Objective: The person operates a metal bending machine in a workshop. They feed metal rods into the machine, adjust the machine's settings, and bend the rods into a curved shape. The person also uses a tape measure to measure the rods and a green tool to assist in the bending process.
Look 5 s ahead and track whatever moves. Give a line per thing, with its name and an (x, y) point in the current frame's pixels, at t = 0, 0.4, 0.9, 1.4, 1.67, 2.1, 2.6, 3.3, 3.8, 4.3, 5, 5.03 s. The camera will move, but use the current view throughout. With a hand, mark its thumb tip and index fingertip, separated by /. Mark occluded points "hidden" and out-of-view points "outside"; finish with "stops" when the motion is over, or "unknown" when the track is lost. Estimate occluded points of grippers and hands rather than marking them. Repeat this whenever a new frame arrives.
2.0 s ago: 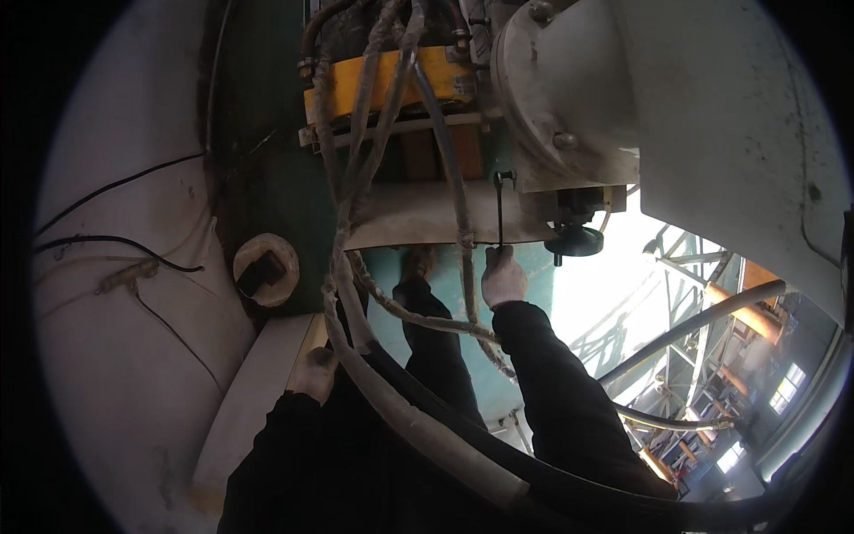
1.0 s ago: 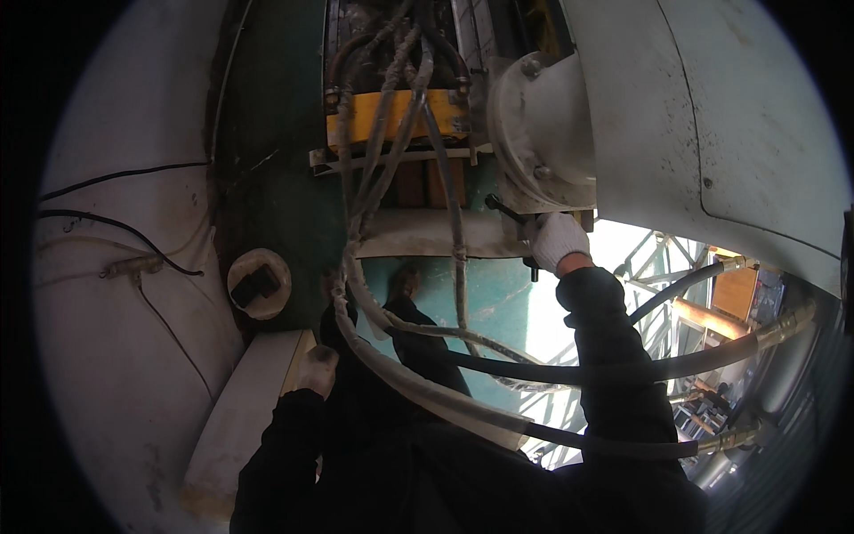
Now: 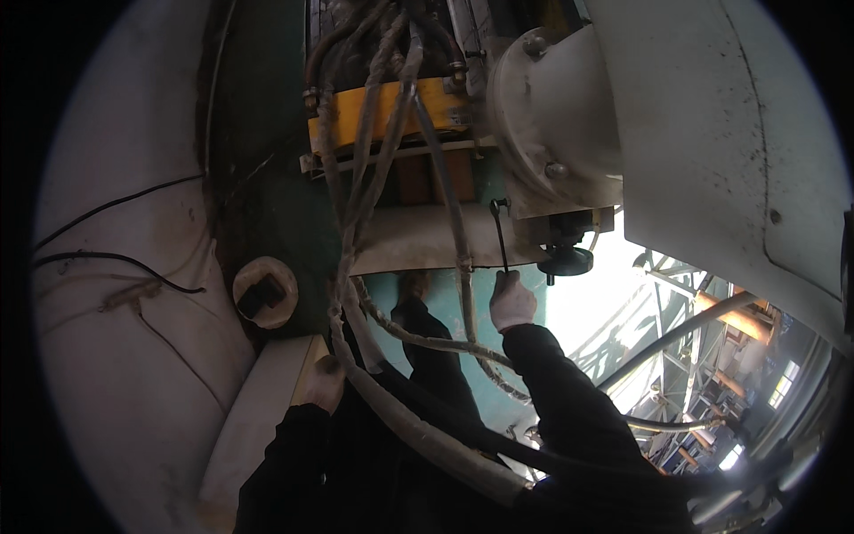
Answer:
dark combination wrench: (502, 242) (506, 266) (648, 505) hidden hidden hidden hidden hidden hidden hidden hidden hidden
left hand: (339, 368)/(341, 365) (331, 371)/(336, 358) (321, 329)/(319, 321) (344, 310)/(339, 300) (387, 318)/(380, 306) (399, 354)/(387, 339) (510, 423)/(501, 409) (570, 401)/(560, 395) (629, 406)/(620, 400) (830, 353)/(835, 348) unknown
right hand: (499, 272)/(507, 280) (500, 304)/(505, 305) (619, 516)/(610, 504) unknown

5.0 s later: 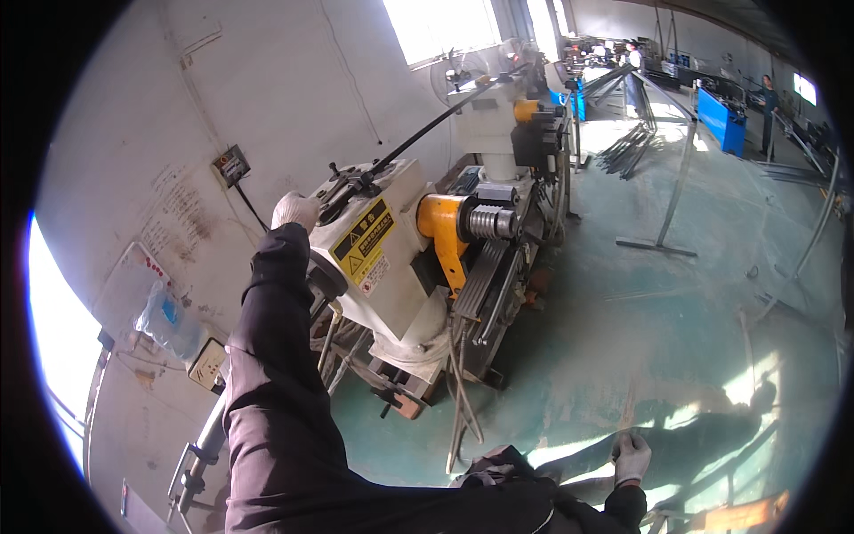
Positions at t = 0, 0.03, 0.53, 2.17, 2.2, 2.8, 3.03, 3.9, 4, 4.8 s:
green tape measure: hidden hidden hidden (576, 223) (576, 223) (566, 229) (567, 225) (536, 217) (541, 205) (557, 168)
left hand: (311, 203)/(305, 204) (313, 208)/(305, 206) (325, 208)/(320, 214) (587, 237)/(556, 228) (586, 238)/(557, 228) (573, 245)/(550, 236) (576, 237)/(557, 238) (504, 293)/(503, 295) (513, 275)/(512, 278) (548, 196)/(548, 193)
right hand: (620, 442)/(615, 447) (623, 432)/(618, 438) (608, 338)/(607, 346) (572, 236)/(570, 238) (572, 236)/(570, 238) (569, 240)/(561, 242) (569, 238)/(565, 240) (582, 132)/(578, 133) (581, 129)/(577, 130) (563, 119)/(561, 120)

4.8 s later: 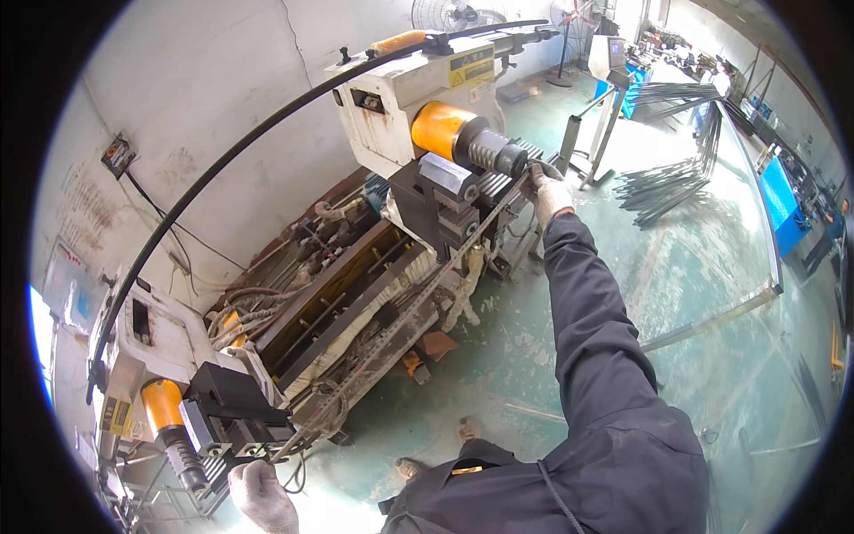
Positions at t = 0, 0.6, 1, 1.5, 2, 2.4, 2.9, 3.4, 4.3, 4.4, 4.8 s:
green tape measure: (264, 463) (258, 455) (259, 479) (223, 486) (224, 459) (225, 461) (225, 457) stops
left hand: (264, 468)/(264, 464) (257, 459)/(258, 458) (238, 488)/(237, 489) (207, 501)/(204, 497) (205, 492)/(199, 486) stops
right hand: (535, 164)/(531, 163) (530, 162)/(529, 160) (561, 162)/(564, 159) (543, 124)/(539, 138) (529, 129)/(517, 136) (528, 132)/(516, 137) (527, 129)/(515, 132) (519, 136)/(509, 133) (522, 152)/(507, 135) stops

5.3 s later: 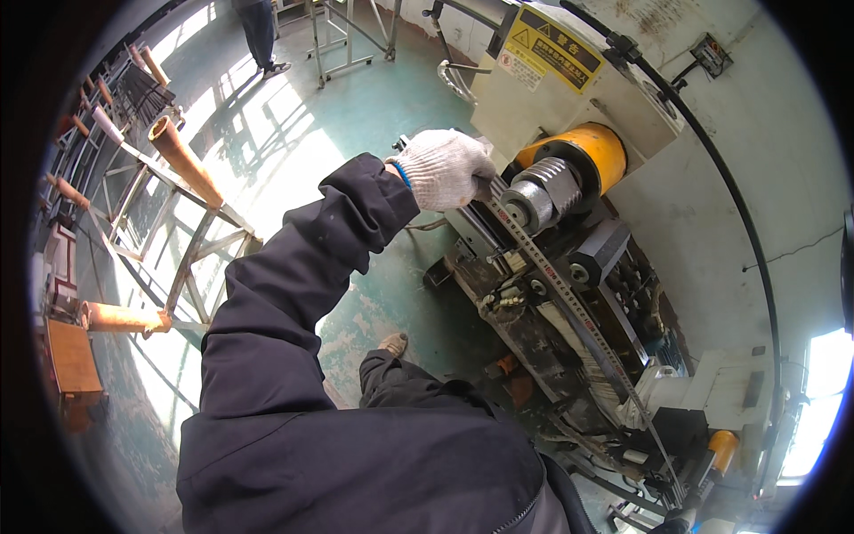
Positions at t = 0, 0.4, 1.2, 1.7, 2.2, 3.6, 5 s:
green tape measure: (487, 192) (485, 192) (487, 189) (487, 189) (483, 192) (481, 190) (473, 169)
left hand: (478, 186)/(484, 181) (483, 190)/(487, 184) (485, 187)/(485, 182) (483, 187)/(485, 181) (481, 187)/(484, 183) (476, 184)/(485, 182) (449, 185)/(453, 178)
right hand: (687, 495)/(702, 477) (679, 510)/(693, 492) (682, 500)/(696, 482) (680, 504)/(695, 486) (677, 510)/(692, 492) (681, 501)/(693, 488) (652, 283)/(666, 270)

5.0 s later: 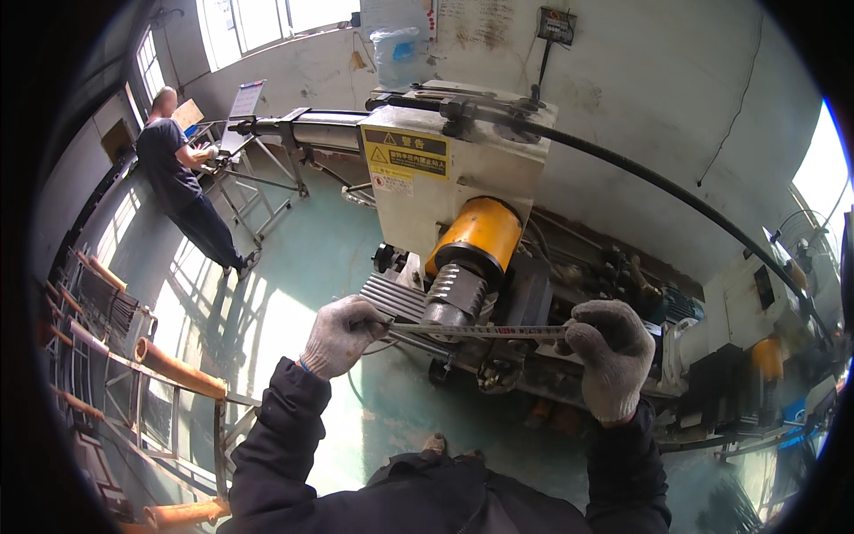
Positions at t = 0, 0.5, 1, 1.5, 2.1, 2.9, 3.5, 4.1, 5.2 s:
green tape measure: (382, 326) (351, 305) (393, 271) hidden hidden hidden hidden hidden hidden
large silver adjustable wrench: hidden (456, 94) (456, 94) (466, 103) (516, 15) (413, 56) (387, 31) (494, 49) (434, 35)
dark hex nut: (467, 113) (467, 113) (467, 113) (467, 113) (467, 113) (431, 91) (416, 90) (490, 122) (440, 100)
left hand: (380, 332)/(381, 325) (355, 316)/(353, 313) (402, 272)/(397, 268) (410, 293)/(404, 287) (413, 295)/(408, 289) (411, 297)/(405, 291) stops
right hand: (568, 334)/(577, 313) (516, 302)/(524, 292) (522, 124)/(530, 122) (507, 115)/(500, 106) outside/(524, 13) (491, 25)/(481, 47) outside outside outside

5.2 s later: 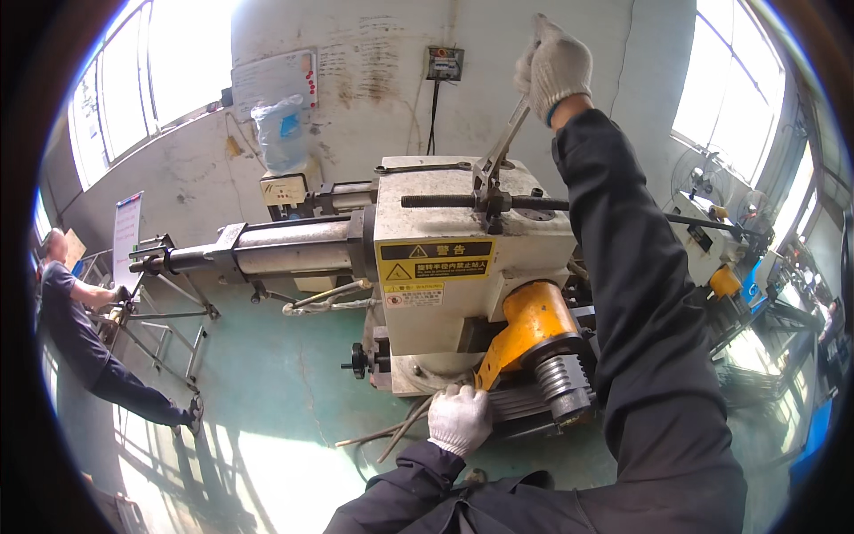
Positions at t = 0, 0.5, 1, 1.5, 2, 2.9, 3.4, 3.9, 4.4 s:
large silver adjustable wrench: (512, 125) (517, 162) (549, 103) (536, 130) (549, 232) (515, 163) (575, 152) (556, 162) (584, 122)
dark hex nut: (503, 202) (504, 199) (505, 196) (506, 201) (516, 194) (506, 199) (524, 195) (513, 195) (512, 193)
right hand: (524, 18)/(528, 48) (551, 78)/(543, 89) outside/(604, 23) (574, 28)/(565, 46) (610, 259)/(588, 278) (547, 79)/(544, 113) (675, 116)/(641, 143) (612, 75)/(598, 104) (664, 44)/(652, 84)

